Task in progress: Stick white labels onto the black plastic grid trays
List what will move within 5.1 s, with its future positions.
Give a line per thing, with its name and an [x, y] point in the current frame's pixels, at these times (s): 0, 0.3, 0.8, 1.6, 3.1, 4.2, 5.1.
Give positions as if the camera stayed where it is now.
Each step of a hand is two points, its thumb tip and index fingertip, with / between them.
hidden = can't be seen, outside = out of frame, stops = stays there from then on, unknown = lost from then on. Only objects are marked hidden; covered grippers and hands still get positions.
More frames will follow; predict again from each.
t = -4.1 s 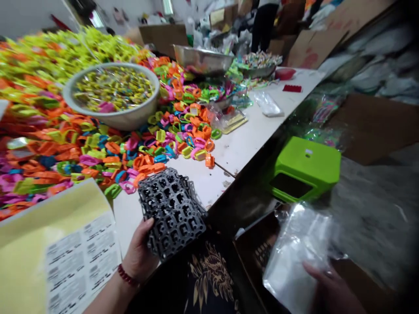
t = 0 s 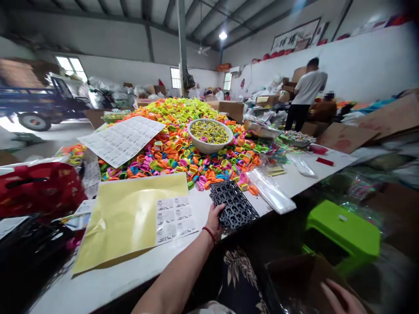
stack of black plastic grid trays: [233, 205] [233, 207] [223, 203] stops
yellow label backing sheet: [136, 218] [136, 218] [136, 218] [139, 207] [136, 255] [160, 289] [158, 279]
white printed label: hidden hidden hidden [159, 205] [80, 284] [119, 274] [132, 250]
left hand: [224, 205]/[223, 200] [222, 204]/[222, 200] [216, 209]/[210, 206] [151, 232]/[151, 243] [57, 266]/[45, 255] [107, 242]/[110, 254] [125, 248]/[126, 251]

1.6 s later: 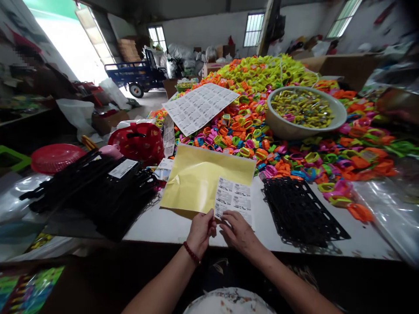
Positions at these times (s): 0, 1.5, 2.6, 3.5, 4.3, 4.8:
yellow label backing sheet: [209, 181] [215, 237] [235, 282] [234, 272] [237, 263] [241, 264]
white printed label: [225, 185] [168, 229] [191, 234] [203, 221] [209, 221] [214, 224]
left hand: [215, 208]/[213, 217] [157, 213]/[149, 197] [187, 206]/[186, 215] [200, 219]/[200, 222] [205, 210]/[207, 212] [207, 212]/[211, 212]
right hand: [224, 225]/[220, 219] [257, 221]/[254, 201] [214, 245]/[212, 223] [210, 227]/[218, 230] [209, 208]/[208, 209] [208, 206]/[208, 206]

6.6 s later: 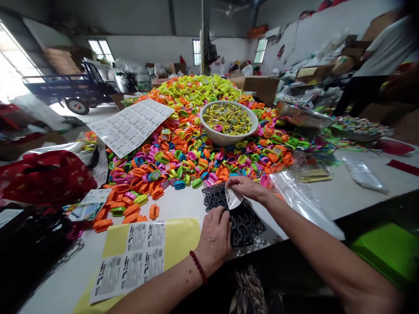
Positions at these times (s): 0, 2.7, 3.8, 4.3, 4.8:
yellow label backing sheet: [144, 262] [145, 274] [151, 274] [149, 268] [145, 262]
white printed label: [156, 235] [156, 235] [131, 245] [117, 253] [224, 200]
black plastic grid tray: [236, 215] outside outside hidden hidden
left hand: [228, 224]/[231, 214] outside [115, 227]/[111, 235] [123, 220]/[118, 229] [143, 212]/[142, 204]
right hand: [232, 189]/[227, 190] [177, 268]/[174, 265] [128, 235]/[121, 235] [116, 245]/[108, 247] [224, 189]/[220, 187]

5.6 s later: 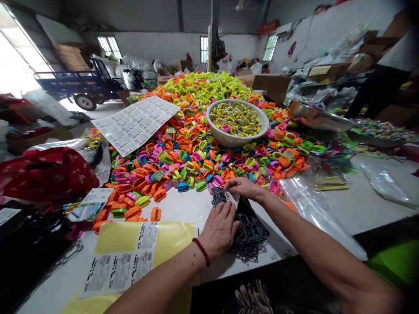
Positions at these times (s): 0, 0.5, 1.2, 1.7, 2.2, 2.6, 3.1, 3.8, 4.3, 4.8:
yellow label backing sheet: [137, 264] [137, 264] [137, 264] [137, 264] [137, 264] [137, 264] [142, 286] [149, 277] stops
white printed label: [232, 198] [230, 198] [233, 198] [147, 211] hidden hidden hidden hidden hidden hidden
black plastic grid tray: [242, 222] [242, 222] [240, 217] [152, 236] outside outside outside outside hidden hidden
left hand: [238, 223]/[236, 207] [240, 221]/[235, 204] [238, 213]/[233, 197] [130, 245]/[125, 214] outside [80, 243]/[89, 229] [132, 228]/[133, 230] [136, 222]/[137, 227] [138, 221]/[139, 225] [144, 220]/[144, 225]
right hand: [232, 192]/[225, 192] [230, 195]/[227, 181] [240, 198]/[243, 186] unknown

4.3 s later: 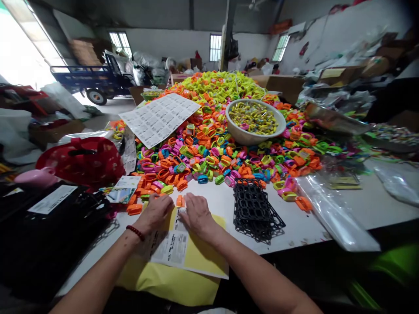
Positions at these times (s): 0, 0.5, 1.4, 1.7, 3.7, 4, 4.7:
yellow label backing sheet: [177, 255] [177, 256] [160, 237] stops
white printed label: [181, 218] [182, 222] [254, 183] [251, 184] hidden hidden hidden
black plastic grid tray: [251, 202] [251, 202] [251, 202] [251, 202] [46, 170] outside outside
left hand: [170, 204]/[170, 208] [174, 204]/[174, 208] [235, 203]/[242, 198] [252, 197]/[253, 187] [6, 261]/[12, 230] outside outside
right hand: [180, 214]/[181, 205] [186, 218]/[185, 220] [255, 176]/[253, 177] [253, 177]/[250, 178] unknown

